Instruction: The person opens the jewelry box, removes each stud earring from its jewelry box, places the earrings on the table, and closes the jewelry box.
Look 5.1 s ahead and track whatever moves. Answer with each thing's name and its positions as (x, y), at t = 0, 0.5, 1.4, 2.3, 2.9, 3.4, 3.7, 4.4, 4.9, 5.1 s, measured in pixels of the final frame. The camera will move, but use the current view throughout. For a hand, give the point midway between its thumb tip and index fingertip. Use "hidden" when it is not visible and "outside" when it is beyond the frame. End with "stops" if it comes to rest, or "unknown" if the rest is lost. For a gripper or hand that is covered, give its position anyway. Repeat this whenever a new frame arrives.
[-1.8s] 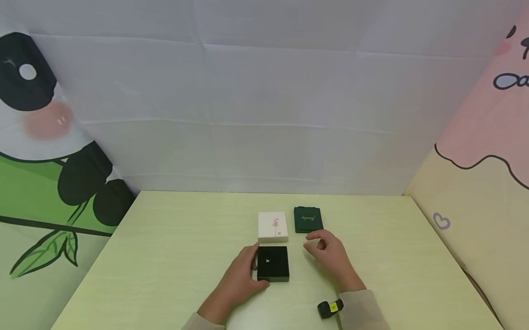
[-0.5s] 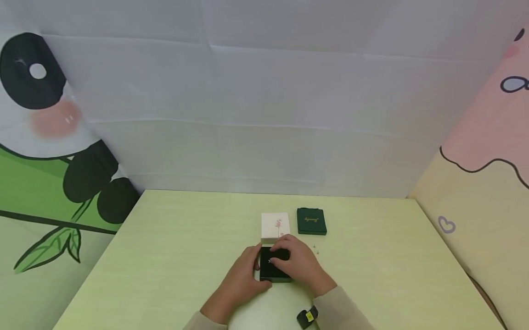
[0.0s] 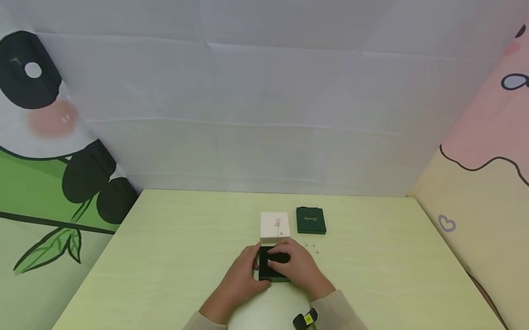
small silver stud earring: (268, 261) (268, 261) (268, 262) (270, 260) (283, 253) (307, 241) (308, 242) (307, 248) stops
right hand: (261, 256) (261, 260) (261, 261) (263, 260) (278, 252) (301, 242) (302, 242) (300, 248) stops

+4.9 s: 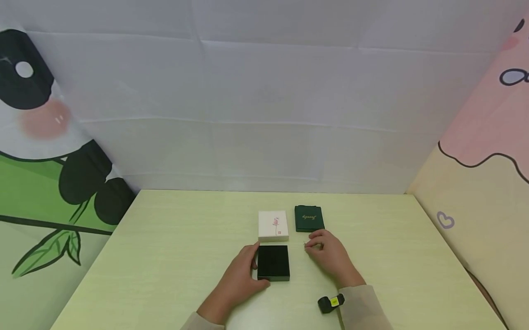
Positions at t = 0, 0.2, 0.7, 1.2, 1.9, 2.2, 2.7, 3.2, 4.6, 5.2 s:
dark green jewelry box lid with gold lettering: (309, 218) (309, 218) (309, 218) (309, 218) (309, 218) (309, 218) (311, 218) (307, 217) (305, 223) (293, 236)
right hand: (298, 248) (297, 247) (299, 245) (303, 238) (311, 215) (306, 213) (300, 213) (295, 216) (293, 223) (281, 235)

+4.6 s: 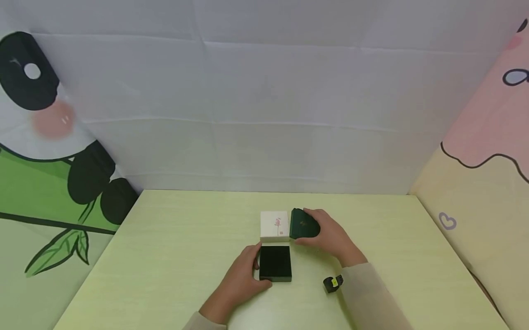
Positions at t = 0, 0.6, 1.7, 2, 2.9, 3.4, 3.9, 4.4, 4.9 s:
dark green jewelry box lid with gold lettering: (304, 224) (293, 237) (277, 254) (277, 256) (273, 259) (273, 261) (277, 252) stops
right hand: (292, 224) (280, 236) (266, 253) (264, 255) (263, 261) (263, 262) (267, 254) stops

